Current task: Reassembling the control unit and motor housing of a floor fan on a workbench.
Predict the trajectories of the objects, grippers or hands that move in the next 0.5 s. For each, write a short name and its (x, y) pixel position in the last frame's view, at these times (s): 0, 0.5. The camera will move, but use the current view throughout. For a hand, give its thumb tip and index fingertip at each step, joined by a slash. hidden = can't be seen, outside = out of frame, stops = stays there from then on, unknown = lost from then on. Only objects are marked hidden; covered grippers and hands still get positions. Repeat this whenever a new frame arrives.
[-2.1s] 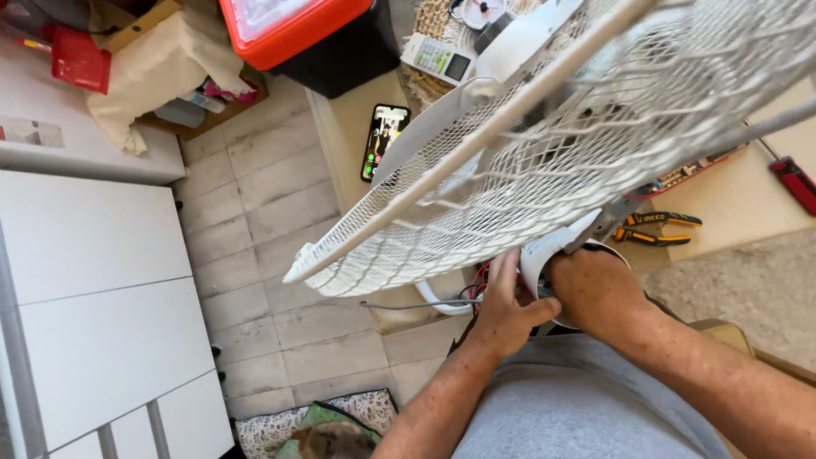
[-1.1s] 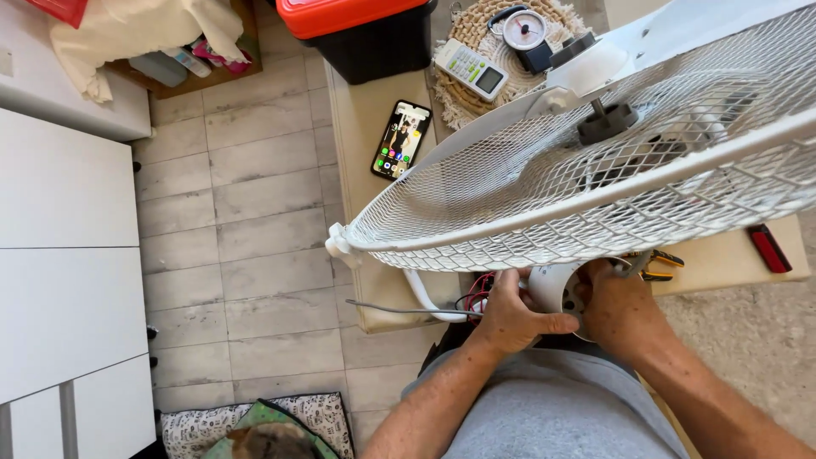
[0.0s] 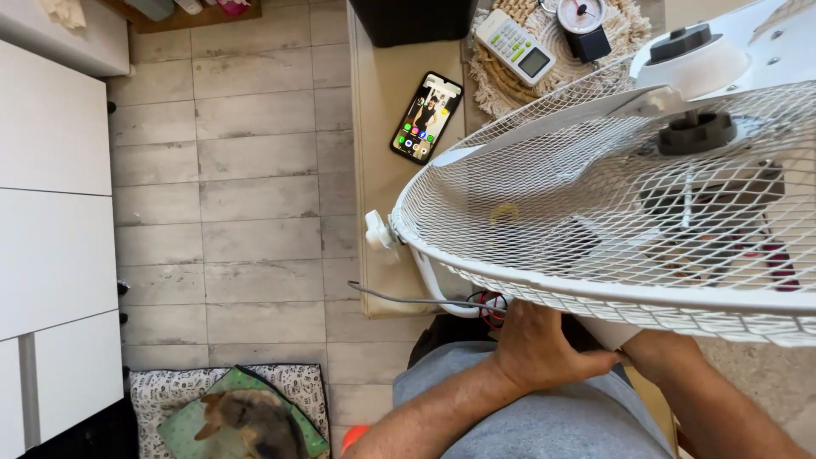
white plastic motor housing: (609, 334) (642, 344)
left hand: (616, 355)/(567, 271) (583, 362)/(564, 330)

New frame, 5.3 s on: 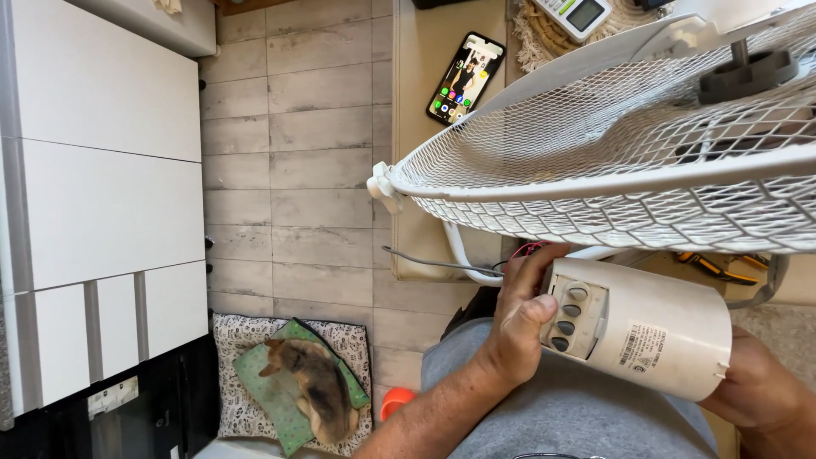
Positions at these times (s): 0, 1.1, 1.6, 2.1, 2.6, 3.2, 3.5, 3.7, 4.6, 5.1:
white plastic motor housing: (641, 326) (629, 310) (621, 315) (618, 322) (613, 315) (620, 294) (608, 295) (633, 307) (670, 292) (651, 311)
four-button switch panel: (573, 316) (569, 302) (577, 305) hidden hidden (588, 303) (566, 300) (590, 317) (638, 343) (637, 344)
left hand: (545, 305)/(565, 250) (578, 312)/(556, 281) (555, 285)/(546, 302) (555, 298)/(551, 322) (563, 287)/(551, 323) (586, 287)/(571, 286) (594, 365)/(552, 238) (605, 394)/(595, 235) (623, 364)/(624, 271) (617, 379)/(622, 277)
right hand: outside/(749, 310) (643, 342)/(601, 290) (627, 343)/(595, 292) (624, 337)/(591, 306) (621, 328)/(581, 297) (638, 330)/(587, 289) (651, 332)/(600, 296) (661, 336)/(607, 302) (651, 326)/(635, 307) (659, 337)/(648, 326)

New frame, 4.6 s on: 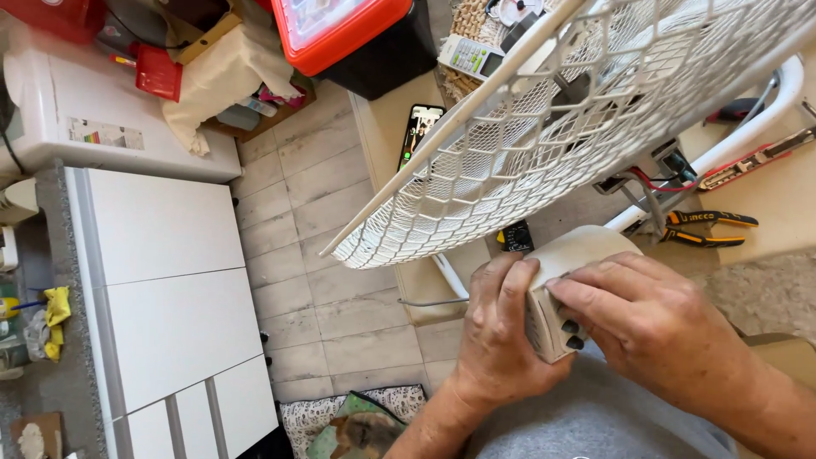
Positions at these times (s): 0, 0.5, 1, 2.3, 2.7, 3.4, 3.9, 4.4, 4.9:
white plastic motor housing: (580, 270) (575, 291) (581, 301) (571, 308) (567, 304) (561, 311) (558, 314) stops
four-button switch panel: (569, 321) (568, 322) (556, 310) (539, 315) (537, 317) (525, 330) (521, 334) (523, 341) (529, 339)
left hand: (570, 344)/(533, 263) (573, 360)/(536, 269) (563, 361)/(524, 270) (558, 377)/(502, 270) (555, 375)/(499, 270) (512, 337)/(486, 310) (506, 332)/(495, 307) (497, 343)/(492, 326) (508, 347)/(497, 323)
right hand: (576, 304)/(556, 290) (584, 311)/(572, 304) (675, 298)/(642, 276) (665, 340)/(589, 320) (651, 328)/(582, 310) (628, 343)/(549, 309) (601, 353)/(553, 319) (606, 356)/(547, 320) (613, 351)/(553, 319)

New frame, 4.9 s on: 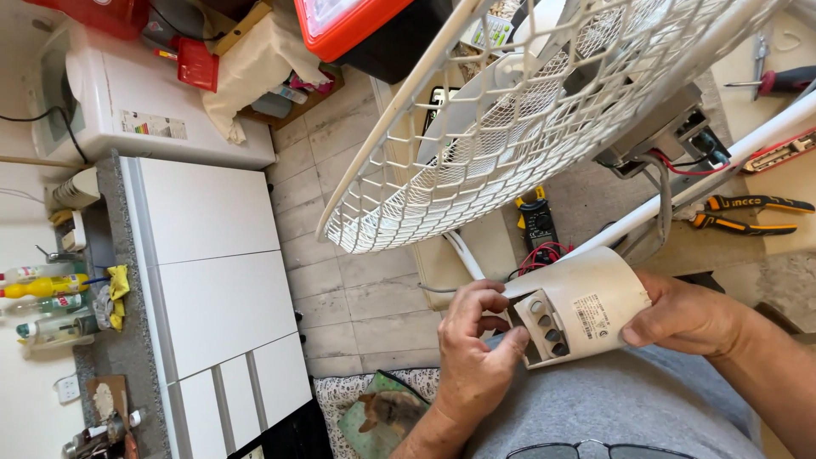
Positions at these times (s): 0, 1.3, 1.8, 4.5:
white plastic motor housing: (578, 306) (575, 302) (581, 285) hidden
four-button switch panel: (542, 326) (520, 319) (478, 300) (488, 299)
left hand: (519, 333)/(509, 309) (509, 307)/(499, 302) (463, 281)/(475, 265) (483, 277)/(505, 265)
right hand: (632, 341)/(572, 307) (609, 330)/(572, 314) (615, 314)/(597, 308) unknown

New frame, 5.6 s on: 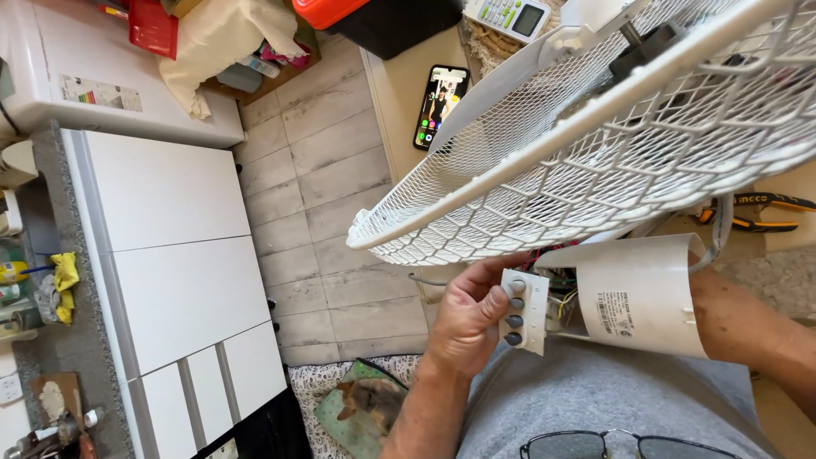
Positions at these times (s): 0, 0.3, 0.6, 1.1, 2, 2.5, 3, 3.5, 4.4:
white plastic motor housing: hidden (611, 295) (613, 296) (632, 286) (693, 293) (691, 300) (686, 297) (701, 321) (815, 368)
four-button switch panel: (523, 311) (528, 313) (538, 296) (563, 299) (632, 353) (607, 341) (596, 345) (654, 359) outside
left hand: (506, 285)/(519, 253) (520, 294)/(525, 252) (537, 284)/(530, 253) (557, 281)/(552, 254) (612, 325)/(599, 292) (570, 314)/(568, 284) (581, 312)/(594, 279) (667, 342)/(671, 310) outside/(748, 454)

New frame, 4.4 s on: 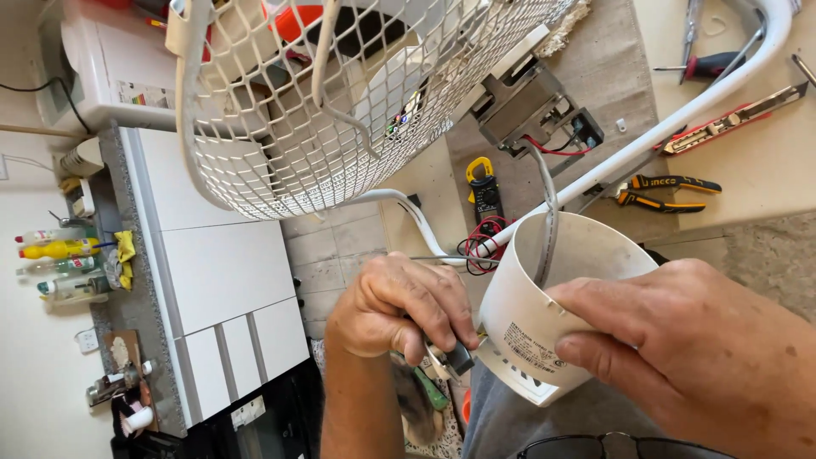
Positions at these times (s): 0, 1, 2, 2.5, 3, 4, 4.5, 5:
white plastic motor housing: (561, 306) (554, 272) (541, 282) (534, 282) (523, 283) (498, 303) (494, 294) (502, 274)
four-button switch panel: (449, 354) (507, 356) (501, 354) (509, 358) (496, 358) (494, 357) (493, 345) (522, 323)
left hand: (418, 359)/(449, 346) (528, 340)/(526, 332) (522, 333)/(514, 329) (531, 339)/(521, 336) (520, 344)/(511, 340) (484, 282)/(493, 249) (492, 274)/(480, 256) (472, 239)/(457, 262)
right hand: (563, 350)/(543, 314) (568, 216)/(546, 223) (552, 228)/(533, 233) (542, 230)/(529, 245) (528, 234)/(533, 253) (515, 248)/(517, 224) (497, 370)/(503, 319) (549, 319)/(522, 282)

